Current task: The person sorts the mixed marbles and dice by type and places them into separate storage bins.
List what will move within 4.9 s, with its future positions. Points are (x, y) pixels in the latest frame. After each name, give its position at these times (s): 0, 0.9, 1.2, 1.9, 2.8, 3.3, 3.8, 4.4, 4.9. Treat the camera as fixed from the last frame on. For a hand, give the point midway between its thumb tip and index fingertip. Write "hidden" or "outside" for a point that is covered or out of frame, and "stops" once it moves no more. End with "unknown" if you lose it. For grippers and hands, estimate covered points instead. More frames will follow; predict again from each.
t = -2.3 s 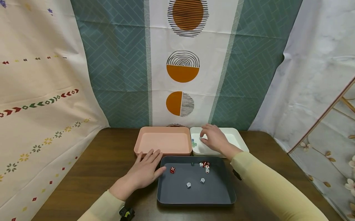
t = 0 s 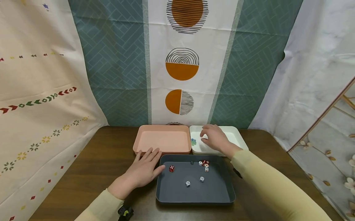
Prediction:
right hand: (200, 139) (197, 148) (197, 151) (194, 159) (192, 163) stops

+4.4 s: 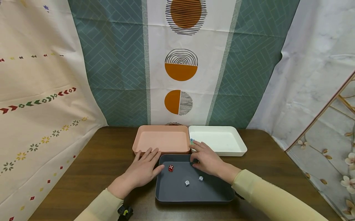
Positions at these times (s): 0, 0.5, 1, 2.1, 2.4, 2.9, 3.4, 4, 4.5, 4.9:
green glass marble: (192, 163) (192, 162) (194, 157) (205, 145) (206, 144) (206, 141) (204, 139) (203, 138) (201, 138) (200, 139)
right hand: (191, 165) (192, 164) (194, 159) (205, 147) (206, 145) (206, 142) (203, 141) (202, 139) stops

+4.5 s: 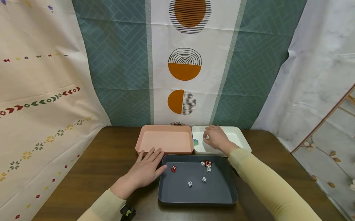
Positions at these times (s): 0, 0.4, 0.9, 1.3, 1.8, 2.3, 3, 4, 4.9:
right hand: (203, 140) (203, 141) (204, 139) (208, 140) (211, 146) (214, 151) (215, 160) stops

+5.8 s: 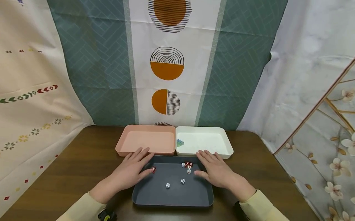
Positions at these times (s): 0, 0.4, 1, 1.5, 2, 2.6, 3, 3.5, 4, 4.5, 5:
red die: (154, 169) (154, 169) (154, 169) (154, 169) (154, 172) (154, 171) (154, 170) (156, 163) (157, 155) (160, 147) (163, 142)
left hand: (151, 163) (155, 165) (151, 173) (151, 175) (152, 176) (152, 175) (152, 173) (153, 167) (154, 158) (157, 150) (160, 144)

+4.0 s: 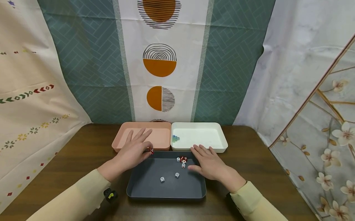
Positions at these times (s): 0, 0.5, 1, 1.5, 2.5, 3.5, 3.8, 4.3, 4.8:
red die: (151, 151) (154, 143) (158, 138) (162, 136) (166, 134) (168, 137) stops
left hand: (149, 154) (151, 146) (155, 140) (159, 138) (163, 135) (166, 134) (165, 134) (161, 140) (161, 149)

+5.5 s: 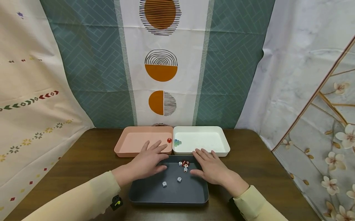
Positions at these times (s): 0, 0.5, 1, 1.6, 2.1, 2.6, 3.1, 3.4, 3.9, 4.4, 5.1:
white die: (164, 184) (164, 184) (164, 184) (164, 184) (164, 184) (164, 184) (165, 181) (164, 176) (161, 164) (159, 156) (160, 146)
left hand: (165, 164) (167, 174) (165, 181) (162, 185) (164, 186) (162, 187) (163, 183) (161, 178) (158, 167) (156, 158) (157, 149)

